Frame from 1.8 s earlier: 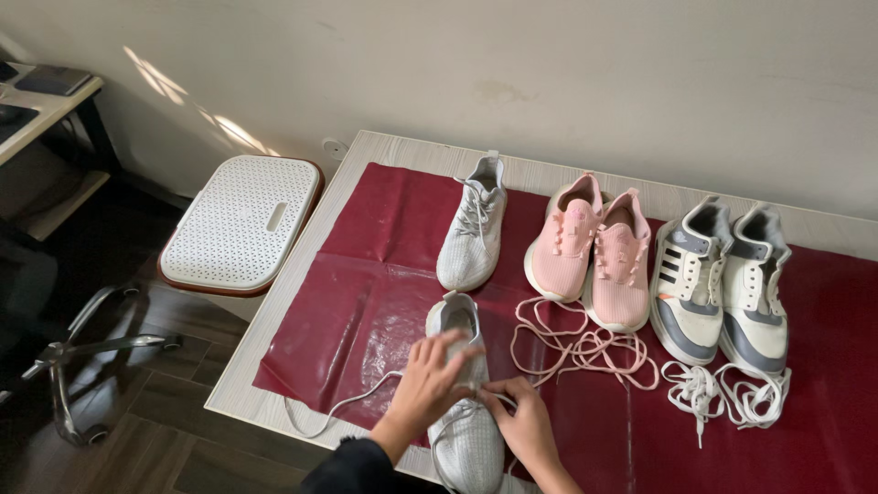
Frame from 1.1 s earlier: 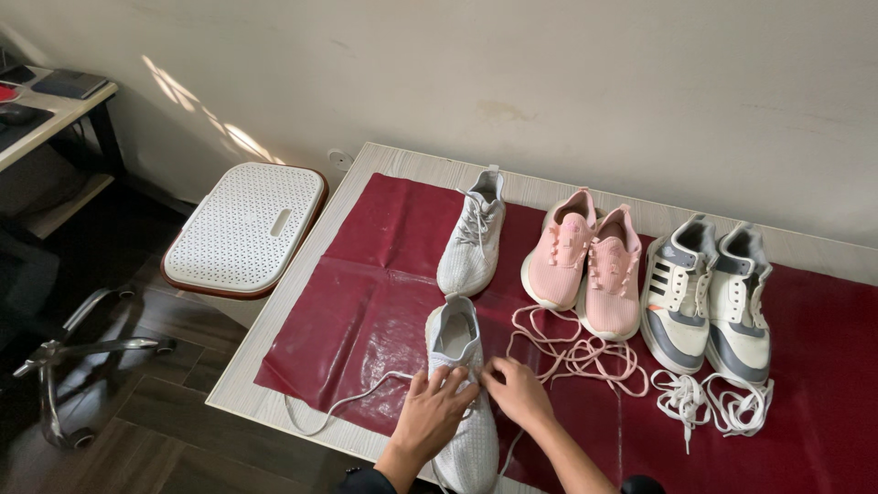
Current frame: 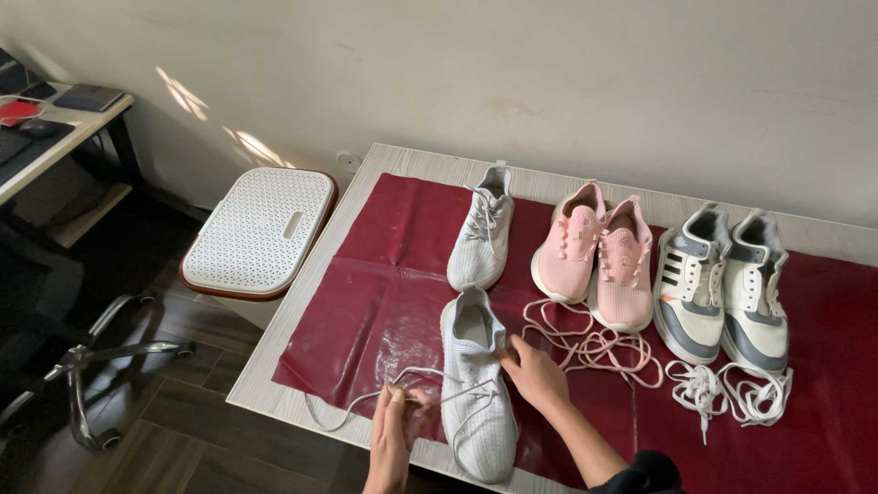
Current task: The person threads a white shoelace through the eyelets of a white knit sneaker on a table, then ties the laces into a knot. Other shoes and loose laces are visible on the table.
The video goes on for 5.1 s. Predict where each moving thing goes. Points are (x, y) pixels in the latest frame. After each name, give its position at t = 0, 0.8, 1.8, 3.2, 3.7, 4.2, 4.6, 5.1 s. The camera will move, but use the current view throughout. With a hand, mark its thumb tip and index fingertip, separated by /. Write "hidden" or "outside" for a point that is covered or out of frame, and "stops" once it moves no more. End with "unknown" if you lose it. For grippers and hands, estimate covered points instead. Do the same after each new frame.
white shoelace: (460, 388) (479, 399) (474, 395) (459, 381) (456, 387) (482, 387) (476, 386) (464, 384)
left hand: (397, 393)/(411, 395) (472, 423)/(460, 414) (458, 404)/(451, 401) (364, 384)/(381, 379) (364, 375)/(373, 369) (482, 393)/(476, 381) (457, 385)/(455, 384) (389, 380)/(390, 382)
right hand: (502, 357)/(512, 345) (521, 448)/(527, 444) (491, 361)/(511, 359) (502, 360)/(514, 358) (503, 360)/(516, 358) (496, 367)/(512, 368) (500, 370)/(510, 373) (504, 368)/(507, 376)

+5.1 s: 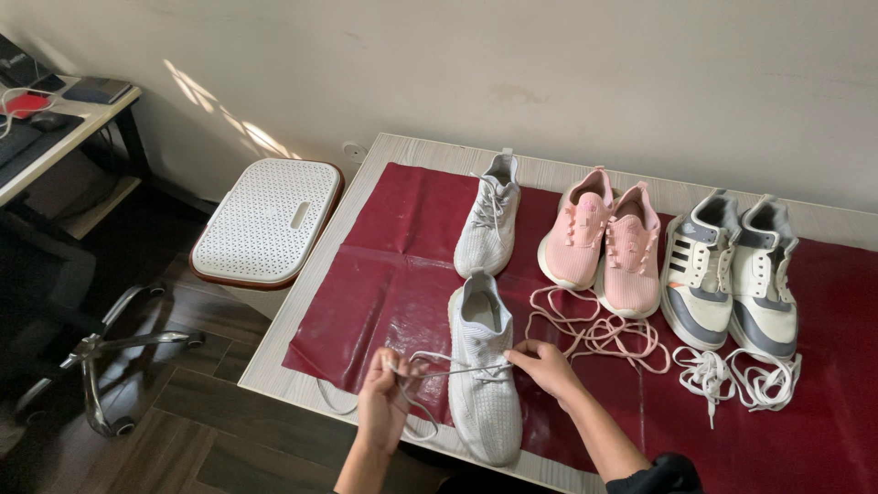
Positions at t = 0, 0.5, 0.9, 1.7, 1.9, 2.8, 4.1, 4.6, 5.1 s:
white knit sneaker: (483, 368) (483, 368) (483, 368) (481, 365) (480, 361) (405, 285) (395, 278) stops
white shoelace: (466, 369) (478, 372) (478, 373) (473, 373) (473, 373) (473, 373) (389, 288) (367, 316) (364, 300)
left hand: (393, 366)/(394, 367) (467, 385)/(458, 372) (457, 380)/(452, 385) (469, 348)/(474, 316) (464, 335)/(454, 319) (394, 257)/(379, 247) (312, 311)/(316, 312) (310, 319)/(315, 320) (383, 339)/(375, 309)
right hand: (507, 353)/(509, 361) (504, 353)/(505, 356) (506, 352)/(506, 358) (507, 333)/(495, 320) (498, 320)/(496, 320) (418, 242)/(419, 239) (450, 305)/(444, 308) (390, 341)/(397, 342) (344, 340)/(341, 329)

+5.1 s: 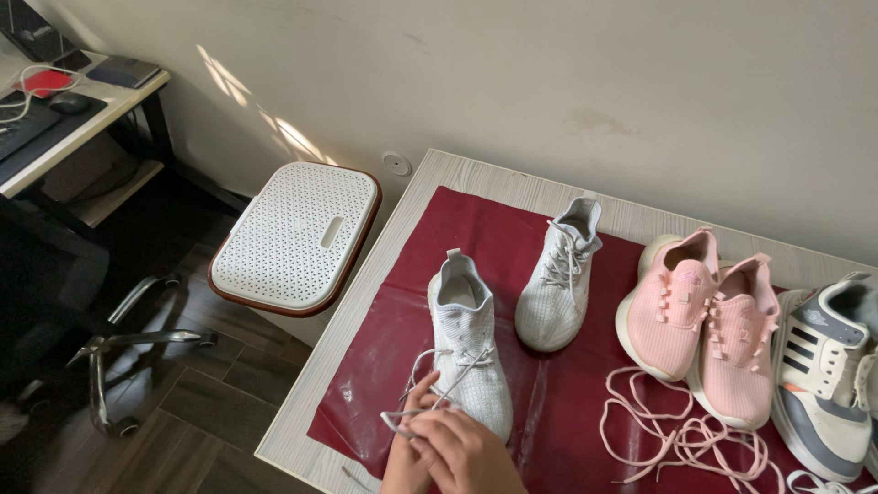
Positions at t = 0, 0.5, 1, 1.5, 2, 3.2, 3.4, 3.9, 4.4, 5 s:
white shoelace: (442, 392) (440, 377) (433, 391) (439, 402) (437, 393) (462, 357) (460, 353) (463, 357) (464, 356) (470, 355)
left hand: (447, 420)/(439, 379) (411, 392)/(421, 382) (405, 412)/(419, 388) (424, 452)/(441, 437) (387, 418)/(410, 383) (439, 342)/(439, 334) (438, 339)/(436, 333) (444, 337)/(439, 331) (447, 337)/(439, 333) (461, 346)/(446, 333)
right hand: (414, 441)/(411, 425) (449, 462)/(443, 426) (462, 408)/(453, 372) (459, 365)/(434, 380) (439, 396)/(431, 389) (458, 329)/(469, 332) (460, 323)/(472, 331) (463, 324)/(478, 334) (458, 323)/(466, 334) (474, 340)/(479, 336)

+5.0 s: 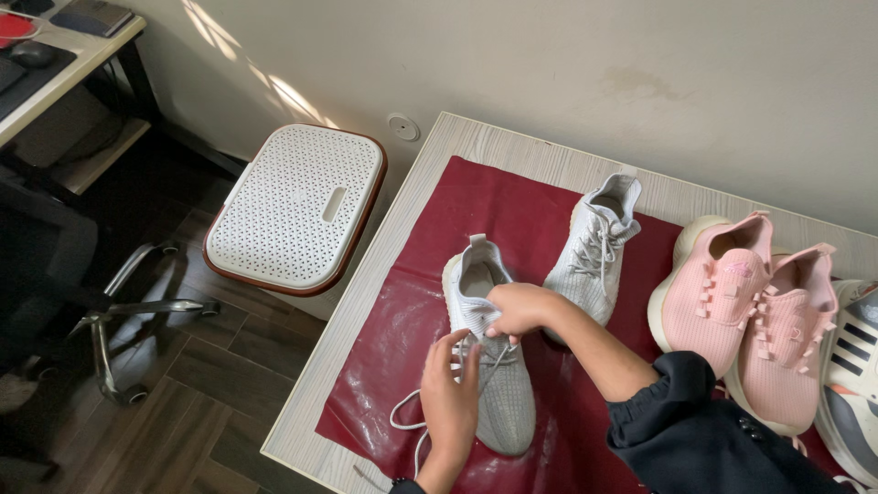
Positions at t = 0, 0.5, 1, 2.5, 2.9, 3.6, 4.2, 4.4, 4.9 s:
left hand: (479, 346)/(462, 331) (490, 344)/(468, 334) (486, 350)/(469, 335) (482, 345)/(469, 332) (480, 347)/(469, 337) (469, 340)/(466, 334) (464, 315)/(474, 294) (462, 317)/(460, 307) (461, 315)/(461, 307)
right hand: (490, 334)/(494, 329) (494, 334)/(497, 332) (490, 337)/(491, 333) (492, 332)/(486, 325) (488, 332)/(481, 320) (488, 346)/(493, 339) (500, 350)/(508, 348) (546, 360)/(551, 354) (580, 347)/(588, 337)

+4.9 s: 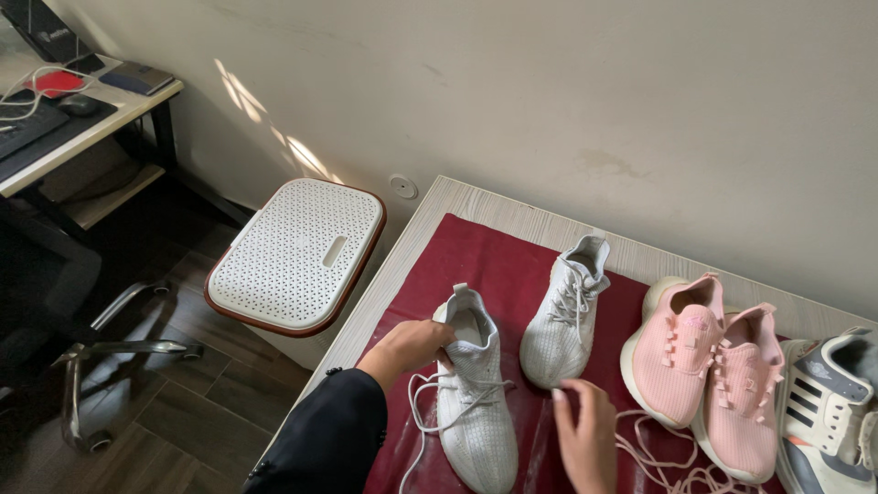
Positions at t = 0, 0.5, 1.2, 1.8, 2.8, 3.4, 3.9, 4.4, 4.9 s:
left hand: (447, 359)/(449, 351) (443, 362)/(442, 358) (430, 362)/(441, 356) (438, 369)/(440, 356) (441, 387)/(452, 360) (443, 372)/(444, 361) (436, 402)/(421, 356) (479, 428)/(473, 417) (496, 425)/(482, 405)
right hand: (557, 394)/(565, 386) (496, 388)/(495, 384) (513, 390)/(526, 373) (511, 396)/(516, 391) (479, 387)/(486, 379) (495, 391)/(499, 389) (515, 415)/(520, 420) (524, 414)/(517, 418) (511, 413)/(495, 430)

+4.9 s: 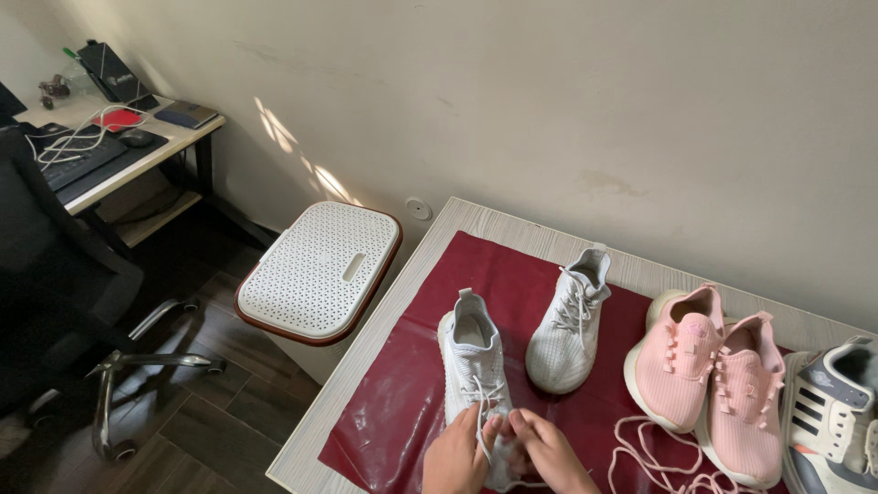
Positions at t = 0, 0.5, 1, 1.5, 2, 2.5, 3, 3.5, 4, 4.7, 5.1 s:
white knit sneaker: (476, 388) (476, 388) (476, 388) (476, 388) (476, 388) (476, 388) (476, 388) (476, 388) (478, 399) (465, 410) (464, 412)
white shoelace: (483, 398) (480, 400) (483, 387) (482, 384) (496, 386) (506, 386) (524, 386) (521, 389) (504, 393) (482, 413) (478, 416)
left hand: (497, 419)/(485, 403) (460, 409)/(464, 395) (375, 348)/(393, 347) (423, 344)/(439, 345) (541, 319)/(547, 302) (545, 321)/(570, 291) (605, 354)/(609, 348) (515, 384)/(513, 371) (486, 375)/(474, 363) (467, 384)/(448, 386) (465, 392)/(448, 388)
right hand: (513, 412)/(499, 429) (513, 398)/(499, 405) (592, 351)/(571, 346) (586, 348)/(566, 342) (596, 361)/(571, 357) (605, 370)/(579, 368) (605, 380)/(578, 388) (596, 344)/(573, 339) (565, 348)/(559, 342) (501, 380)/(496, 373) (489, 386)/(493, 383)

